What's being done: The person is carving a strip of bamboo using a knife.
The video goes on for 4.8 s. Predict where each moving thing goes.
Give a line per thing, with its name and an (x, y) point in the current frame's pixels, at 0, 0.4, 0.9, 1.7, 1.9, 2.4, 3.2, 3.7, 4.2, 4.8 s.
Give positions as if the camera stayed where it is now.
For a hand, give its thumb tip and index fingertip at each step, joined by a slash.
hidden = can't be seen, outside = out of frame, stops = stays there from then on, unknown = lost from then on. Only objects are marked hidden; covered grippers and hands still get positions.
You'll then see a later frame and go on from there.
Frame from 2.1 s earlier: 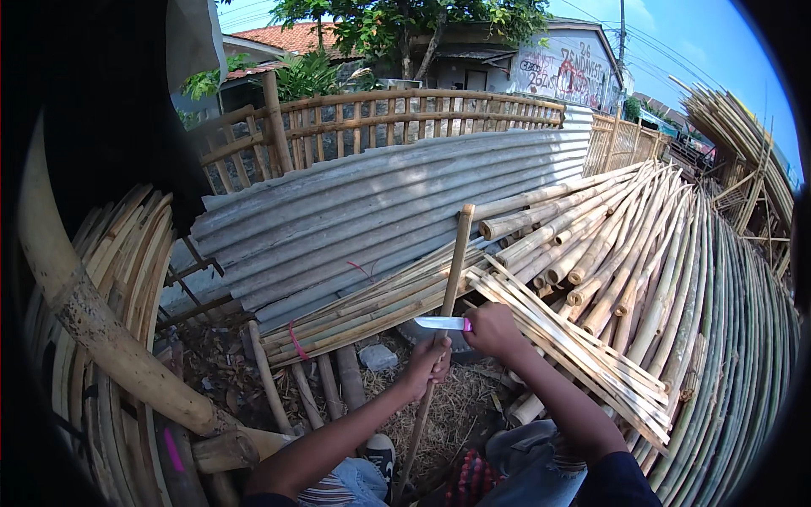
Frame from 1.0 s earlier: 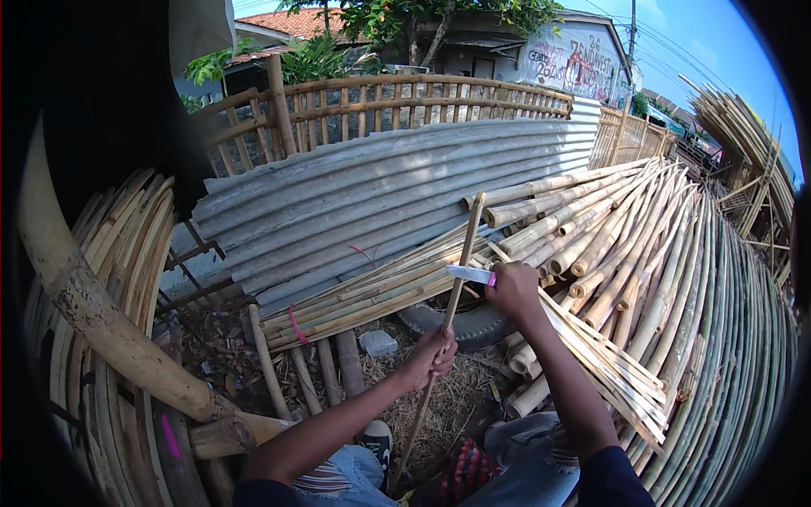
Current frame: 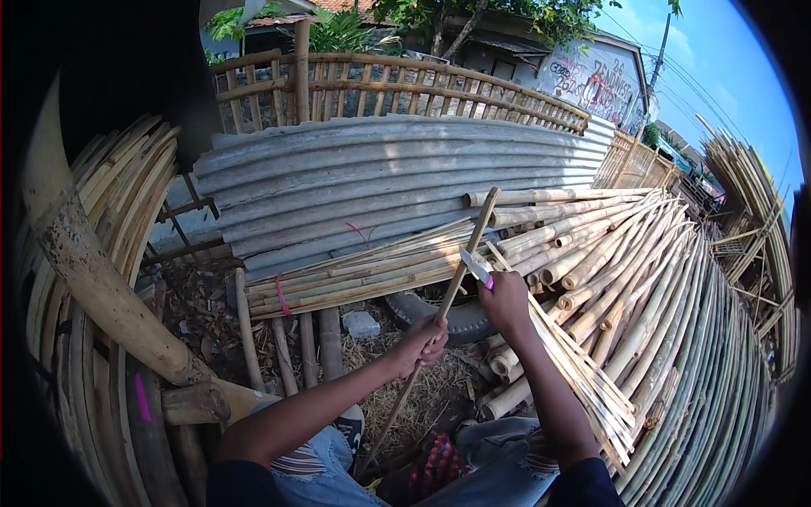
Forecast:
thin bamboo strip: (441, 316) (447, 316) (452, 319) (446, 321) (450, 322) (444, 322) (458, 333) (429, 321) (435, 326) (442, 327)
knife with pink handle: (483, 276) (494, 264) (504, 253) (475, 286) (494, 265) (470, 285) (564, 211) (523, 266) (461, 308) (474, 298)
left hand: (441, 317)/(437, 337) (447, 315)/(442, 334) (451, 320)/(446, 342) (446, 321)/(441, 342) (451, 324)/(446, 345) (447, 320)/(442, 340) (463, 330)/(458, 345) (431, 320)/(426, 341) (438, 327)/(432, 346) (446, 328)/(439, 344)
right hand: (481, 285)/(487, 288) (489, 274)/(498, 281) (506, 264)/(513, 274) (486, 290)/(496, 292) (496, 275)/(506, 278) (486, 282)/(499, 285) (550, 223)/(550, 237) (507, 273)/(514, 291) (469, 313)/(478, 313) (489, 303)/(500, 301)

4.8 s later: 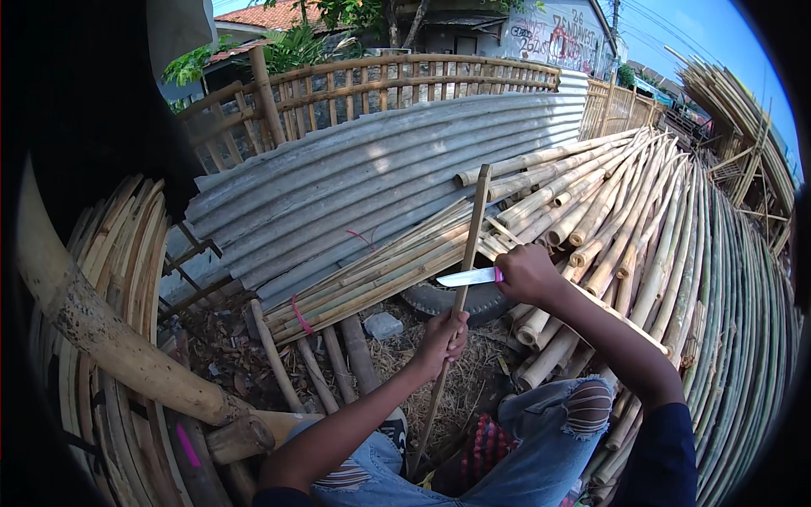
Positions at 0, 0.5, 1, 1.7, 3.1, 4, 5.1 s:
thin bamboo strip: (457, 311) (455, 312) (455, 313) (444, 314) (428, 307) (433, 305) (476, 307)
knife with pink handle: (483, 275) (490, 214) (486, 223) (470, 230) (452, 293) (451, 280) (501, 254)
left hand: (461, 311)/(458, 328) (462, 306)/(457, 324) (461, 306)/(457, 324) (446, 306)/(446, 328) (427, 309)/(432, 329) (432, 311)/(439, 329) (477, 312)/(477, 328)
right hand: (498, 276)/(509, 272) (495, 227)/(506, 234) (499, 233)/(512, 234) (480, 236)/(493, 237) (454, 307)/(473, 303) (451, 292)/(478, 293) (499, 261)/(522, 272)

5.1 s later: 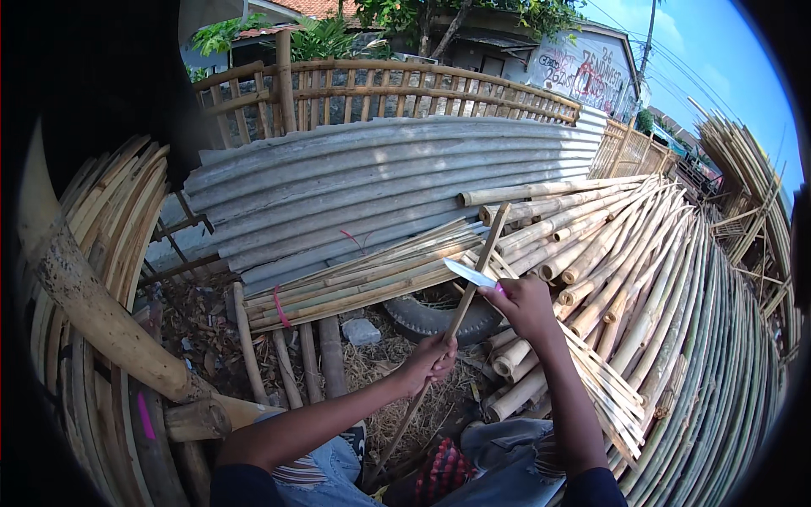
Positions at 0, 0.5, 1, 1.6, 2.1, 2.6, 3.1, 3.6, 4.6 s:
thin bamboo strip: (452, 332) (446, 336) (447, 334) (460, 339) (453, 336) (435, 332) (428, 322) stops
knife with pink handle: (487, 283) (483, 278) (513, 216) (523, 244) (469, 319) (443, 341) (435, 341) (435, 343) (442, 329)
left hand: (453, 338)/(450, 353) (446, 335)/(445, 354) (450, 336)/(447, 352) (457, 353)/(453, 370) (447, 349)/(444, 368) (430, 351)/(425, 367) (389, 340)/(418, 368) (391, 341)/(417, 370) (396, 330)/(417, 366)
right hand: (483, 290)/(506, 304) (479, 285)/(500, 296) (510, 225)/(521, 257) (524, 248)/(530, 280) (467, 331)/(497, 328) (441, 355)/(471, 351) (435, 354)/(466, 350) (435, 355)/(467, 351) (453, 349)/(448, 316)

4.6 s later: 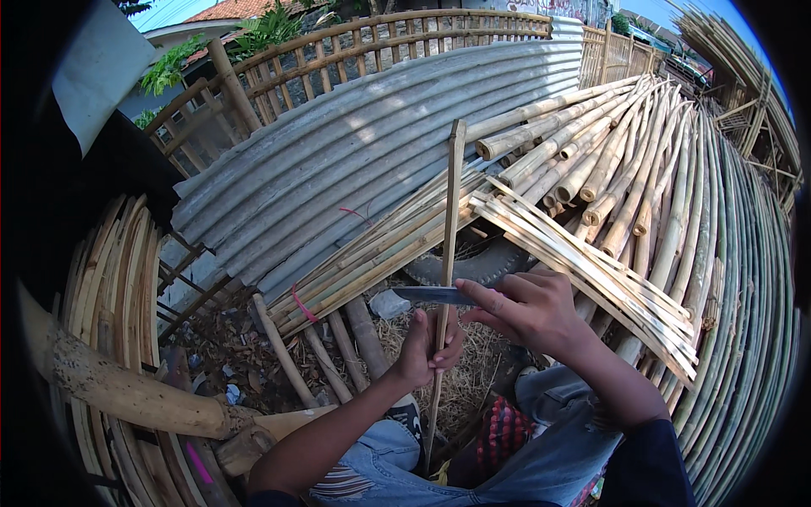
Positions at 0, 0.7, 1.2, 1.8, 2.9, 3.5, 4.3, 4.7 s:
knife with pink handle: (460, 297) (457, 305) (459, 306) (462, 300) (472, 265) (471, 266) (491, 258) (504, 250)
left hand: (412, 307)/(447, 339) (419, 307)/(450, 337) (422, 309)/(449, 341) (449, 314)/(457, 342) (443, 312)/(451, 340) unknown
right hand: (479, 315)/(462, 282) (479, 325)/(457, 292) (477, 325)/(456, 289) (473, 290)/(503, 327) (488, 292)/(472, 250) (486, 293)/(473, 247) (483, 283)/(505, 259) (491, 266)/(517, 273)

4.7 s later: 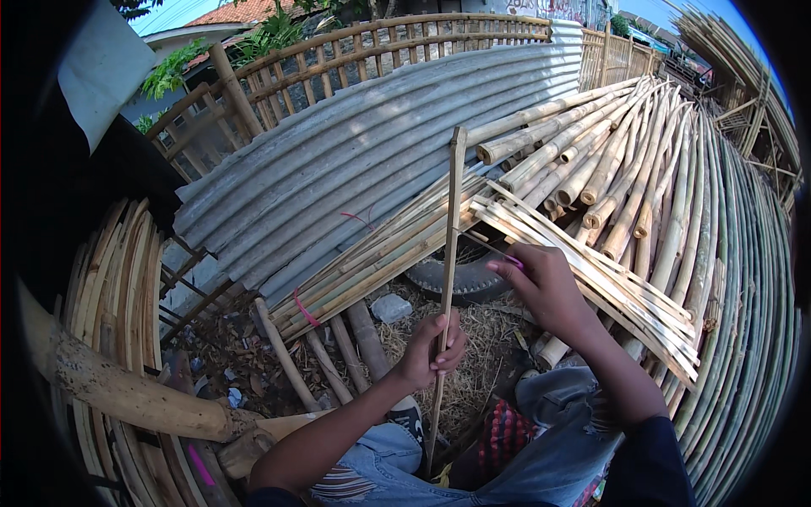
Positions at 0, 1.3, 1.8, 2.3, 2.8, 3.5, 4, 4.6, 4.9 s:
thin bamboo strip: (447, 290) hidden (458, 293) (454, 293) (456, 295) (448, 294) (469, 304) stops
knife with pink handle: (503, 255) (490, 267) (502, 219) (473, 278) (490, 254) (464, 307) (508, 204) (503, 205) (510, 189)
right hand: (490, 270)/(517, 277) (482, 289)/(510, 283) (501, 237)/(499, 235) (483, 283)/(503, 281) (490, 277)/(517, 264) (472, 322)/(499, 306) (503, 225)/(533, 229) (503, 233)/(543, 238) (510, 225)/(547, 236)

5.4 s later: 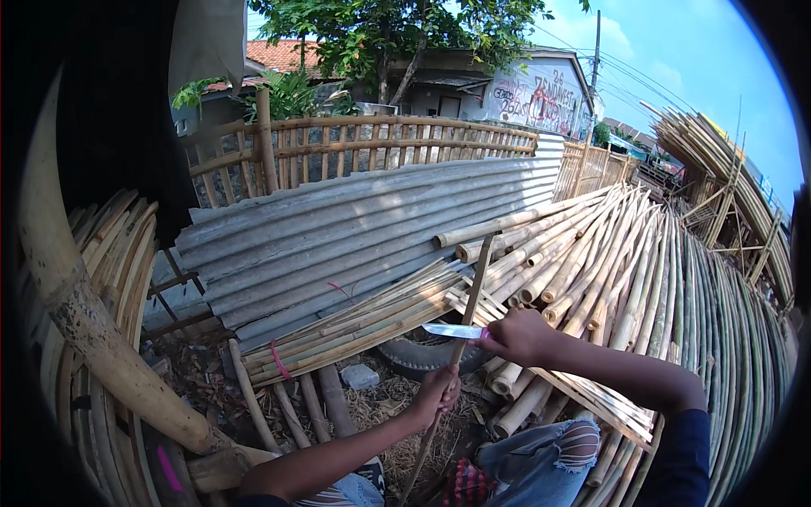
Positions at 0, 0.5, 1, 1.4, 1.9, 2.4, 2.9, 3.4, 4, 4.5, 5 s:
thin bamboo strip: (455, 363) (451, 361) (440, 356) (435, 360) (440, 363) (435, 363) (430, 364) (442, 363) (431, 364) (438, 366) (431, 361)
knife with pink handle: (471, 333) (465, 337) (514, 257) (471, 284) (468, 300) (466, 298) (469, 275) (462, 325) (470, 282) (503, 221) (476, 306)
left hand: (450, 363)/(450, 384) (445, 362)/(444, 383) (439, 351)/(439, 373) (433, 349)/(434, 377) (433, 351)/(434, 383) (432, 353)/(431, 384) (424, 350)/(426, 382) (434, 360)/(437, 390) (427, 354)/(431, 382) (431, 355)/(433, 383) (429, 342)/(432, 371)
right hand: (480, 322)/(503, 330) (477, 318)/(499, 322) (514, 265)/(533, 289) (467, 301)/(488, 315) (462, 324)/(486, 323) (464, 324)/(486, 320) (461, 298)/(485, 303) (462, 333)/(486, 338) (465, 315)/(489, 323) (496, 246)/(506, 258) (475, 311)/(495, 328)

